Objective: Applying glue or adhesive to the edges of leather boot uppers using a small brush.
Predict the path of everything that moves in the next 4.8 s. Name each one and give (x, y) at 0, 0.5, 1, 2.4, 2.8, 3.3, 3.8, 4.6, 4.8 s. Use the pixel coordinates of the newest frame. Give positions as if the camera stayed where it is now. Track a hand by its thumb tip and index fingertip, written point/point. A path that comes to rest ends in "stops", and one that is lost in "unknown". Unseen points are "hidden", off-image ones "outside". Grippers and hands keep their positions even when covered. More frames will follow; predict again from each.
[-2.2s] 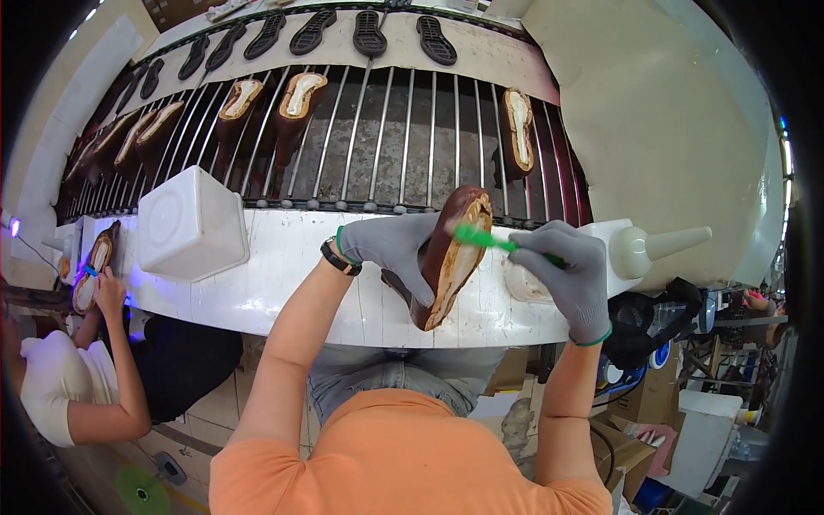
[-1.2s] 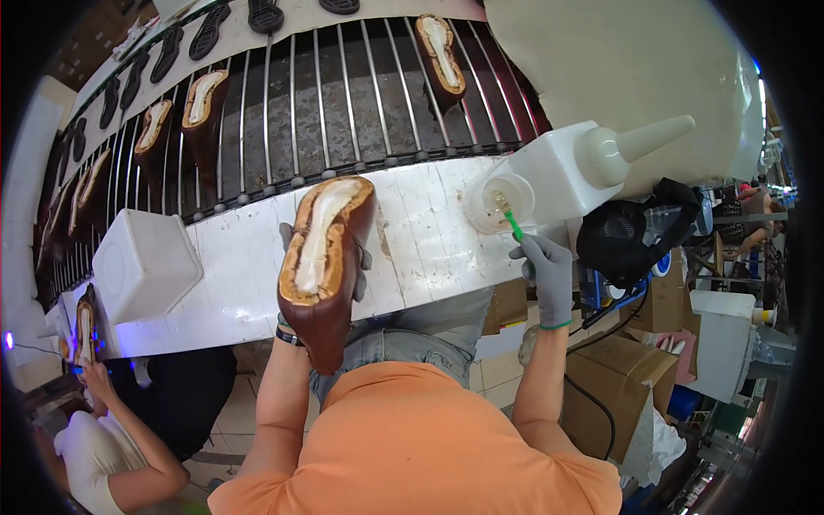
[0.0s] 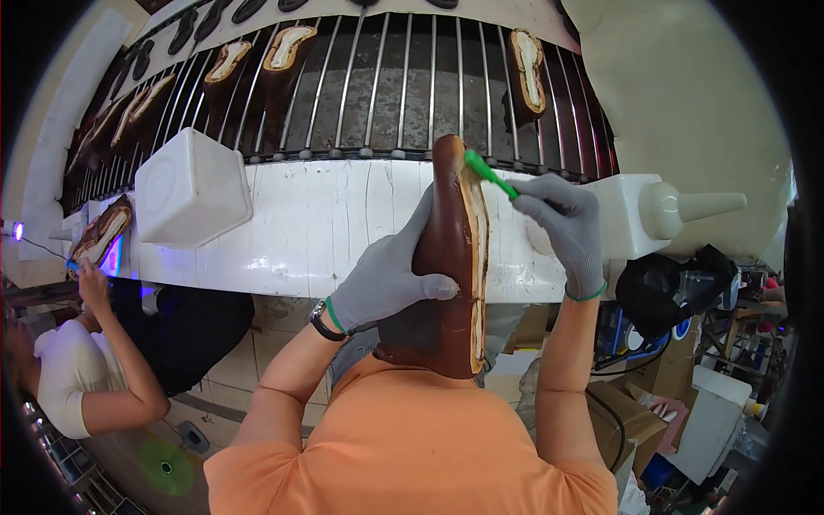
brown leather boot upper: (448, 264) (452, 266) (456, 268) (455, 280) (461, 281) (450, 271) (450, 272) (454, 297) (450, 308)
green glue brush: (500, 183) (505, 194) (507, 194) (510, 270) (507, 178) (512, 328) (511, 317) (517, 312) (511, 302)
right hand: (516, 205)/(511, 186) (530, 211)/(520, 197) (532, 209)/(524, 192) (535, 270)/(523, 252) (536, 197)/(527, 184) (539, 319)/(524, 303) (538, 317)/(522, 301) (543, 314)/(529, 285) (538, 304)/(521, 275)

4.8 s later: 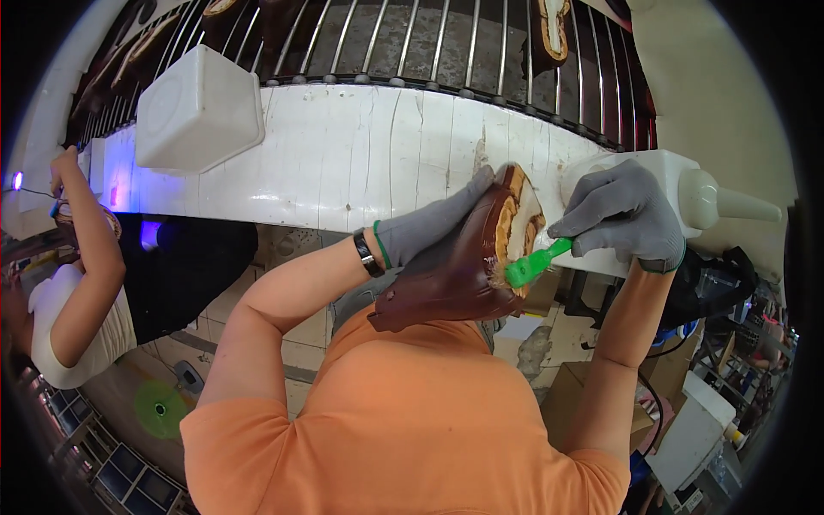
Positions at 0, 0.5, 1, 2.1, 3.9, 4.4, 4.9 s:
brown leather boot upper: (470, 255) (461, 259) (456, 263) (419, 191) (427, 185) (367, 126) (442, 153)
green glue brush: (546, 255) (522, 212) (496, 175) (515, 141) (415, 285) (588, 227) (582, 239)
left hand: (487, 167)/(518, 204) (482, 218)/(508, 217) (456, 185)/(496, 192) (420, 192)/(397, 177) (417, 186)/(402, 169) (358, 148)/(343, 119) (387, 141)/(402, 115)
right hand: (575, 262)/(561, 227) (553, 214)/(536, 180) (535, 187)/(518, 162) (530, 168)/(527, 158) (458, 282)/(452, 257) (579, 250)/(588, 240) (423, 227)/(447, 185)

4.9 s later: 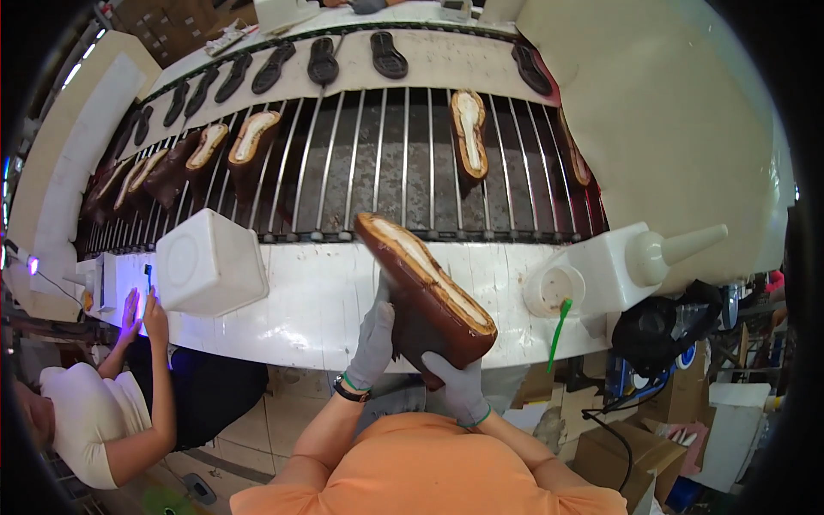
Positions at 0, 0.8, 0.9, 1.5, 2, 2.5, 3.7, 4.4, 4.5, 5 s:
brown leather boot upper: (427, 299) (382, 132) stops
left hand: (384, 300)/(392, 271) (344, 256)/(347, 237) (368, 227)/(368, 203) (452, 225)/(450, 212) (451, 225)/(450, 213) (452, 226)/(451, 216) (449, 224)/(450, 216) (459, 230)/(458, 220) stops
right hand: (422, 361)/(436, 322) (353, 267)/(371, 226) (345, 301)/(348, 262) (364, 307)/(338, 302) (371, 305)/(348, 300) (373, 306)/(348, 301) (360, 309)/(333, 294) (375, 306)/(348, 300) stops

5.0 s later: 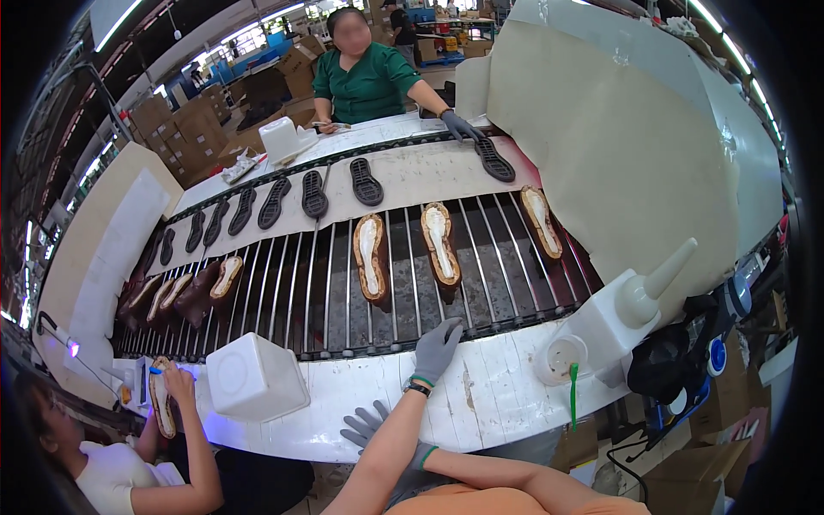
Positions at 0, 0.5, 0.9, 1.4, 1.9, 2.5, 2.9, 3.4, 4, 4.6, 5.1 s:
left hand: (459, 328)/(457, 319) (450, 324)/(452, 317) (451, 324)/(453, 316) (448, 318)/(449, 313) (420, 326)/(420, 327) (447, 323)/(445, 316) (446, 320)/(446, 314) (431, 327)/(432, 329) (400, 332)/(407, 334) (402, 332)/(404, 330) (399, 327)/(401, 325)
right hand: (399, 408)/(374, 405) (395, 408)/(367, 407) (398, 407)/(373, 406) (388, 409)/(365, 398) (354, 447)/(340, 430) (353, 447)/(333, 430) (354, 443)/(332, 426) (360, 455)/(333, 435) (358, 428)/(336, 424) (331, 424)/(322, 422) (318, 419)/(310, 413)

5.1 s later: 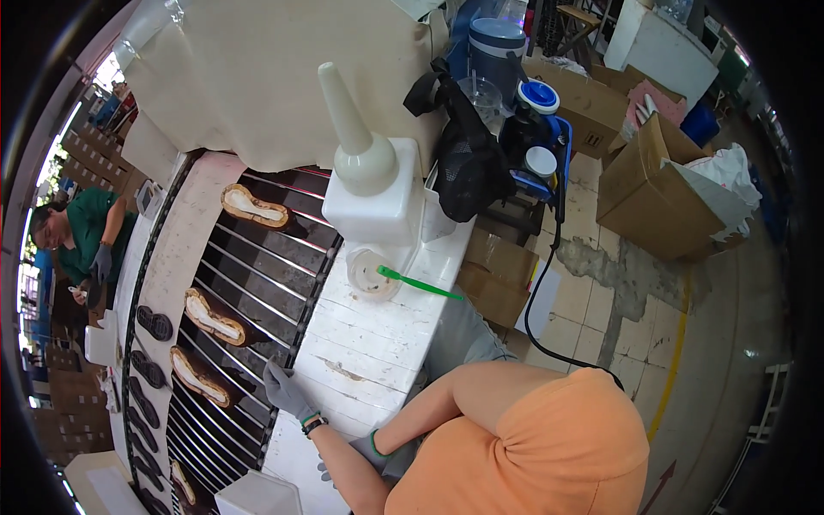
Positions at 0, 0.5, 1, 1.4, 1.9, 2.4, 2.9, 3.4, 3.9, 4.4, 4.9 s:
left hand: (272, 362)/(275, 355) (278, 361)/(280, 354) (282, 363)/(282, 356) (282, 360)/(282, 354) (291, 358)/(287, 353) (290, 355)/(287, 349) stops
right hand: (318, 464)/(314, 464) (325, 463)/(312, 467) (346, 462)/(334, 473) (345, 456)/(335, 467) (349, 453)/(344, 464) (357, 435)/(353, 451) (350, 436)/(347, 453) stops

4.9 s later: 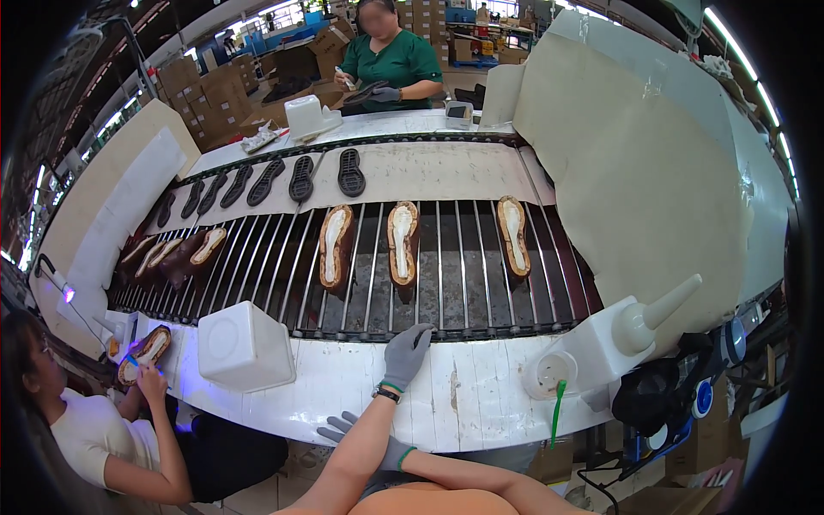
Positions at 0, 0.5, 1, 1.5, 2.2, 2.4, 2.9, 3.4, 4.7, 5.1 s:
left hand: (428, 333)/(429, 328) (429, 333)/(429, 327) (430, 333)/(430, 327) (430, 332)/(430, 326) (429, 332)/(430, 325) (429, 331)/(429, 325) (428, 331)/(429, 325) (430, 335)/(431, 328) (434, 320)/(433, 315) (441, 319)/(440, 317)
right hand: (364, 413)/(334, 416) (359, 418)/(337, 415) (358, 419)/(338, 416) (357, 423)/(337, 419) (359, 422)/(341, 415) (357, 425)/(340, 415) (352, 432)/(336, 420) (354, 429)/(335, 418) (492, 259)/(525, 247) (502, 248)/(511, 223)

